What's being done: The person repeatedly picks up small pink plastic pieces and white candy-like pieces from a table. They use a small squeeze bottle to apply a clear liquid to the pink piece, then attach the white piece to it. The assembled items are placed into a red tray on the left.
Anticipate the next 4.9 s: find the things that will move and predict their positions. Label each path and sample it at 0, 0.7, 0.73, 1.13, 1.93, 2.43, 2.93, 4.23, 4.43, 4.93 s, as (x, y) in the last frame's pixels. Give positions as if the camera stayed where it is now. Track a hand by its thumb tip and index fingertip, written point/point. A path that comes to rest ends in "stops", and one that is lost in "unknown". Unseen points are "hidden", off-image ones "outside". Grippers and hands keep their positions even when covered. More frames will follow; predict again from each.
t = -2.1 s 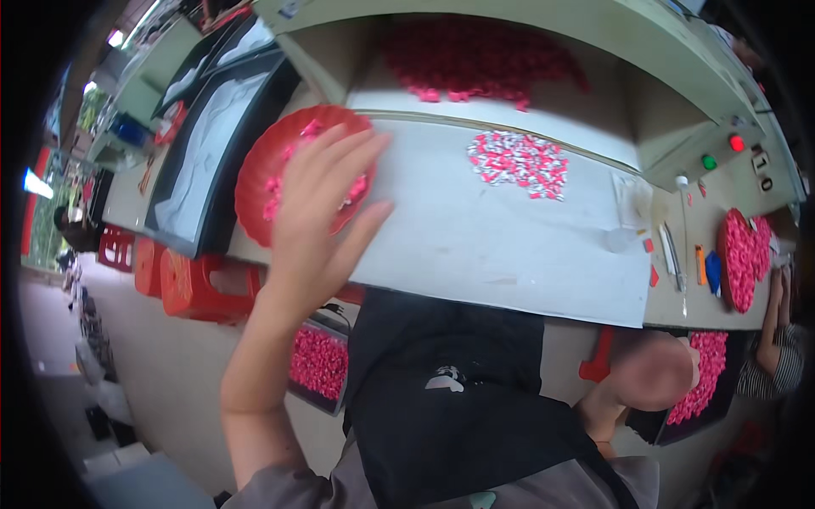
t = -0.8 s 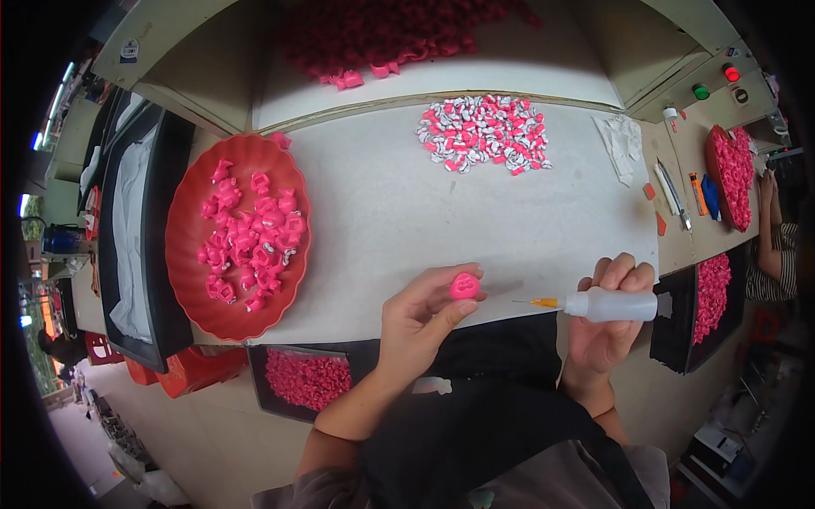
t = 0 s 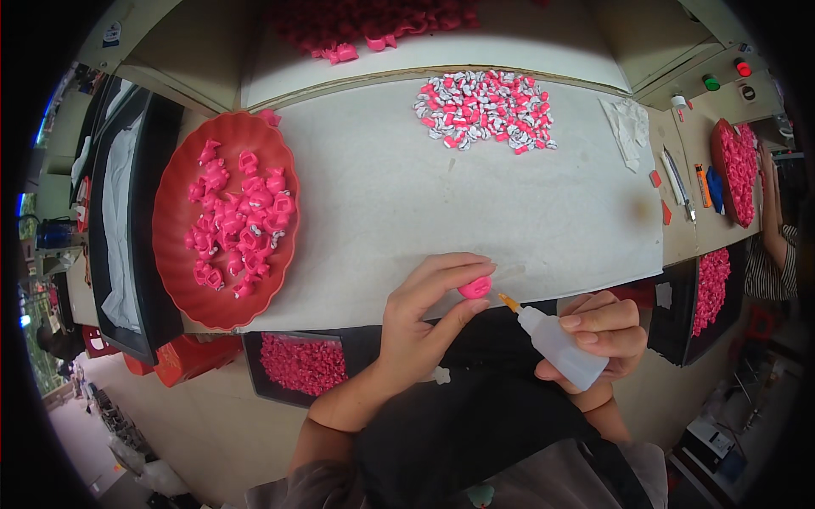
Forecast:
clear squeeze bottle with orange nozzle: (560, 346) (550, 353) (556, 349) (621, 175) (531, 321) (513, 340) (535, 350) (527, 366) (513, 363) (517, 302)
pink plastic toy body: (475, 286) (479, 289) (482, 288) (442, 256) (474, 282) (471, 287) (499, 319) (498, 335) (480, 327) (239, 269)
left hand: (485, 304)/(487, 268) (489, 305)/(495, 274) (489, 305)/(496, 273) (450, 272)/(453, 241) (483, 301)/(480, 264) (484, 304)/(481, 273) (496, 323)/(514, 307) (496, 338)/(515, 320) (479, 332)/(495, 313) (258, 271)/(240, 243)
right hand: (522, 378)/(581, 342) (520, 385)/(578, 342) (522, 385)/(579, 341) (599, 182)/(608, 166) (492, 284)/(495, 271) (487, 290)/(487, 276) (497, 335)/(492, 300) (496, 350)/(493, 323) (480, 342)/(475, 316) (464, 294)/(463, 249)

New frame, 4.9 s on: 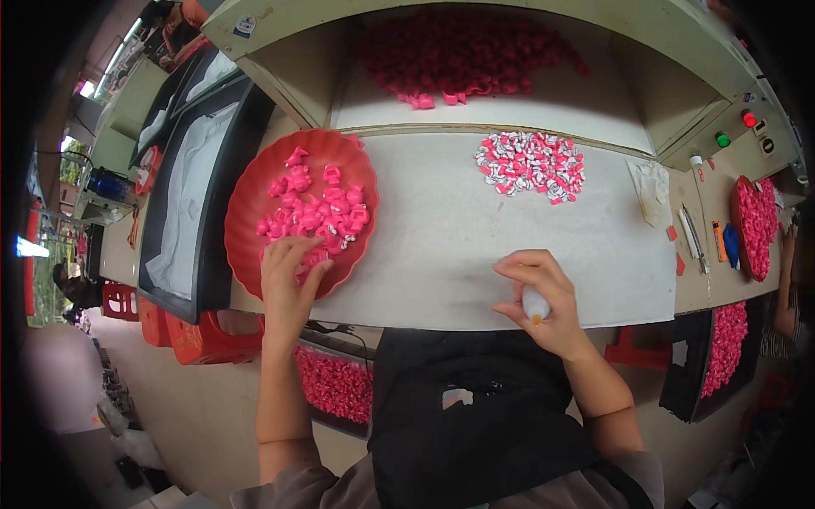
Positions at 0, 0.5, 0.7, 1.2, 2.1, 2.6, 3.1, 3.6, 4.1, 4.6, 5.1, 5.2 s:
clear squeeze bottle with orange nozzle: (536, 303) (572, 307) (573, 310) (584, 315) (587, 310) (606, 300) (635, 314) (586, 360) (583, 362) (580, 365) (624, 210) (606, 190)
pink plastic toy body: hidden hidden hidden hidden hidden hidden (518, 282) (515, 308) (518, 310) (519, 314) (498, 285) (493, 285)
left hand: (326, 264)/(316, 237) (355, 150)/(339, 141) (378, 135)/(367, 123) (543, 41)/(535, 14) (547, 61)/(544, 38) (562, 90)/(562, 77) (523, 298)/(530, 266) (520, 325)/(527, 290) (516, 322)/(531, 293) (520, 327)/(534, 299) (501, 302)/(510, 272) (500, 305)/(507, 278)
right hand: (496, 309)/(500, 268) (535, 308)/(541, 278) (536, 311)/(544, 282) (548, 313)/(558, 282) (553, 307)/(563, 279) (586, 305)/(609, 270) (627, 325)/(645, 304) (551, 383)/(604, 353) (546, 381)/(597, 356) (544, 390)/(594, 359) (609, 216)/(612, 198) (594, 197)/(598, 190)

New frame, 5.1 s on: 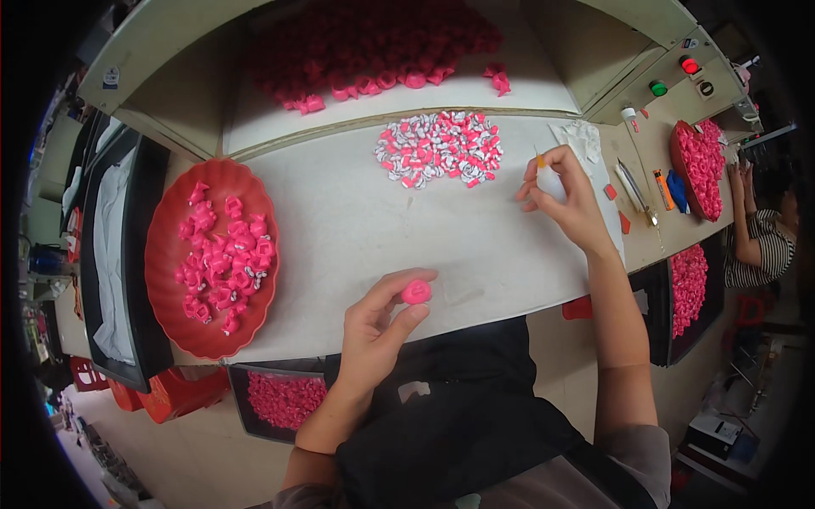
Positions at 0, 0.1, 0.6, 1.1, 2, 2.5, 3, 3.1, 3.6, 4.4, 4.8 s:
clear squeeze bottle with orange nozzle: (549, 181) (526, 161) (516, 164) (519, 281) (491, 331) (481, 351) (492, 355) (493, 352) (496, 351) (503, 330) (499, 340)
pink plastic toy body: (416, 293) (412, 293) (420, 293) (425, 303) (429, 326) (446, 342) (448, 347) (450, 345) (452, 343) (439, 328) (432, 326)
small white and pink insert: hidden hidden hidden (467, 280) (434, 318) hidden hidden hidden hidden (449, 326) (437, 322)
left hand: (424, 310)/(427, 276) (424, 313)/(426, 282) (428, 311)/(432, 280) (431, 323)/(434, 289) (439, 341)/(435, 308) (445, 348)/(453, 319) (448, 352)/(463, 340) (450, 352)/(465, 333) (452, 349)/(469, 336) (443, 334)/(442, 309) (439, 340)/(444, 312)
right hand: (532, 190)/(532, 170) (512, 171)/(517, 162) (504, 169)/(515, 165) (471, 282)/(472, 277) (443, 328)/(438, 314) (453, 356)/(453, 331) (451, 359)/(441, 332) (453, 357)/(443, 330) (454, 356)/(444, 329) (459, 338)/(460, 305) (452, 342)/(452, 309)

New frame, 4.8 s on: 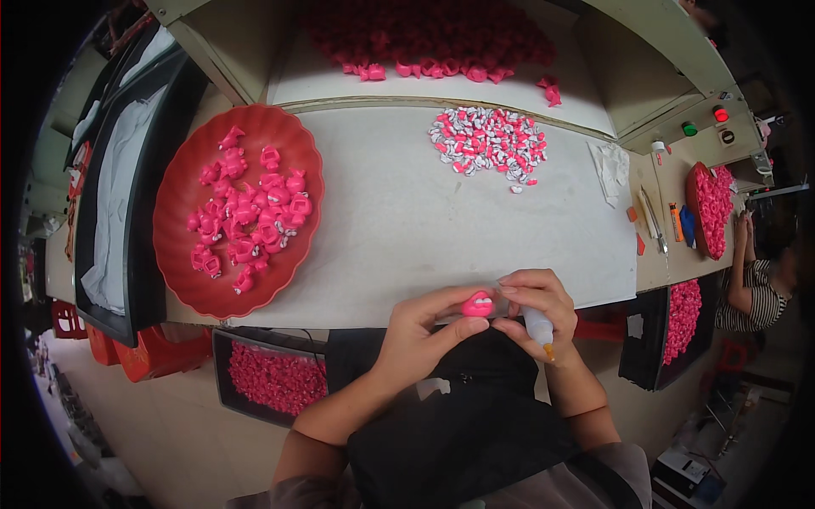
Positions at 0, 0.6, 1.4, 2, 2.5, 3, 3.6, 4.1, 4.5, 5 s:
clear squeeze bottle with orange nozzle: (539, 327) (531, 332) (577, 283) (574, 291) (616, 275) (568, 345) (548, 345) (552, 347) (548, 347) (585, 175)
pink plastic toy body: hidden hidden hidden (470, 57) (470, 279) (466, 295) (472, 299) (475, 299) (476, 301) (454, 274)
left hand: (483, 320)/(491, 293) (488, 321)/(501, 307) (398, 119)/(411, 74) (464, 53)/(465, 41) (470, 282)/(478, 257) (473, 312)/(478, 276) (478, 315)/(482, 282) (477, 315)/(486, 286) (477, 315)/(486, 286) (458, 288)/(465, 259)
right hand: (490, 325)/(500, 290) (483, 334)/(488, 301) (551, 288)/(579, 253) (563, 301)/(570, 270) (619, 287)/(625, 262) (541, 369)/(586, 335) (512, 364)/(561, 340) (523, 368)/(566, 341) (516, 367)/(558, 342) (567, 178)/(568, 166)

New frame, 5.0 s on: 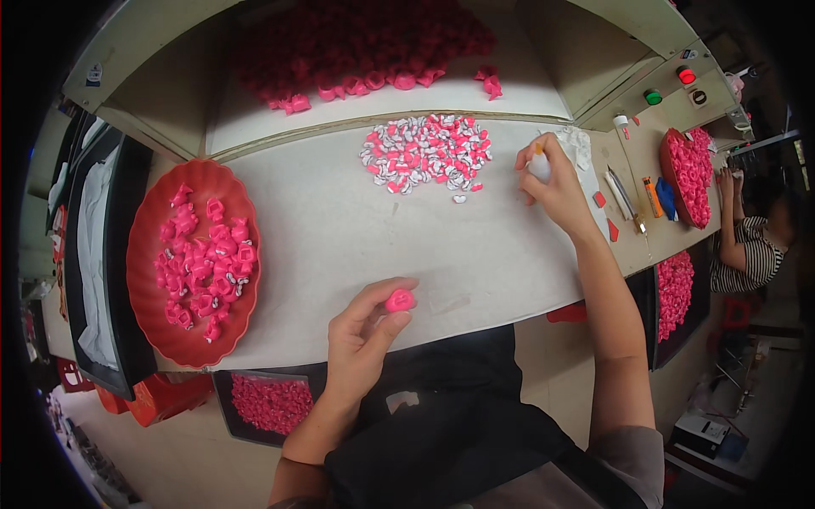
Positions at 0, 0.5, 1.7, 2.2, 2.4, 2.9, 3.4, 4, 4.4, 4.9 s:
clear squeeze bottle with orange nozzle: (539, 167) (523, 156) (501, 299) (488, 316) (501, 310) (495, 323) (491, 354) (489, 360) (495, 368) (438, 348)
pink plastic toy body: (400, 300) (406, 305) (423, 316) (422, 310) (422, 312) (432, 325) (444, 344) (445, 354) (447, 361) (375, 337)
small white and pink insert: hidden (496, 157) (454, 293) (441, 309) (448, 311) (438, 319) hidden hidden hidden (377, 331)
left hand: (406, 314)/(410, 284) (412, 320)/(416, 289) (428, 328)/(434, 300) (429, 324)/(431, 294) (428, 327)/(430, 297) (442, 339)/(442, 308) (444, 349)/(461, 328) (443, 354)/(458, 347) (447, 366)/(459, 348) (381, 351)/(383, 321)
right hand: (518, 174)/(518, 160) (497, 163)/(499, 156) (457, 302)/(462, 289) (440, 319)/(437, 303) (453, 313)/(453, 300) (445, 321)/(441, 312) (446, 358)/(437, 332) (445, 366)/(432, 340) (447, 374)/(438, 350) (401, 364)/(378, 318)

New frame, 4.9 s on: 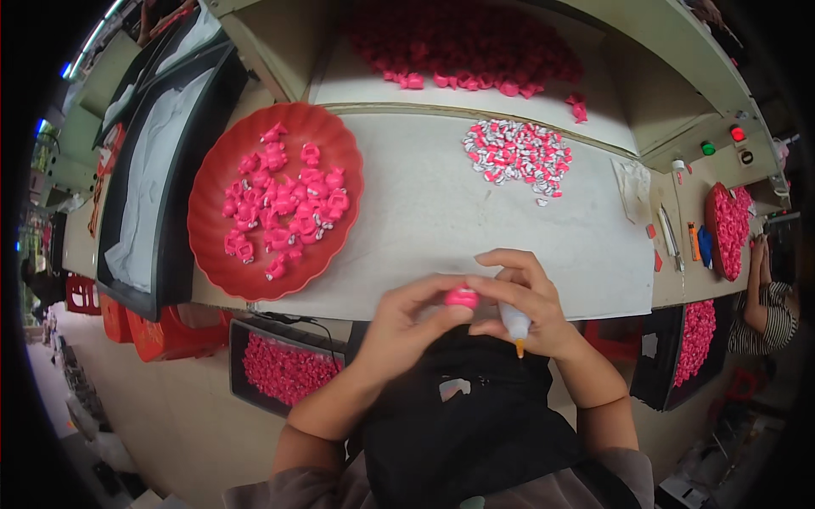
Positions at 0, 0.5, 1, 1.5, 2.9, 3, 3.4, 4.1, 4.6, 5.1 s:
clear squeeze bottle with orange nozzle: (514, 321) (585, 283) (606, 281) (608, 291) (583, 356) (587, 356) (581, 358) (593, 170) (582, 167) (572, 290)
pink plastic toy body: hidden hidden hidden (543, 79) (513, 306) (516, 307) (515, 309) (488, 278) (491, 284) (508, 296)
small white and pink insert: hidden hidden hidden hidden hidden hidden hidden hidden (565, 164) (531, 289)
left hand: (466, 313)/(470, 287) (512, 79)/(505, 64) (525, 74)/(524, 66) (561, 76)/(550, 69) (516, 319)/(524, 290) (519, 322)/(526, 293) (518, 325)/(526, 294) (490, 291)/(494, 264) (494, 300)/(499, 272) (512, 313)/(515, 287)
right hand: (472, 334)/(471, 281) (569, 292)/(589, 258) (589, 289)/(604, 265) (597, 299)/(607, 261) (545, 381)/(594, 347) (549, 383)/(598, 349) (545, 383)/(591, 350) (573, 172)/(578, 165) (572, 169)/(569, 159) (531, 297)/(533, 286)

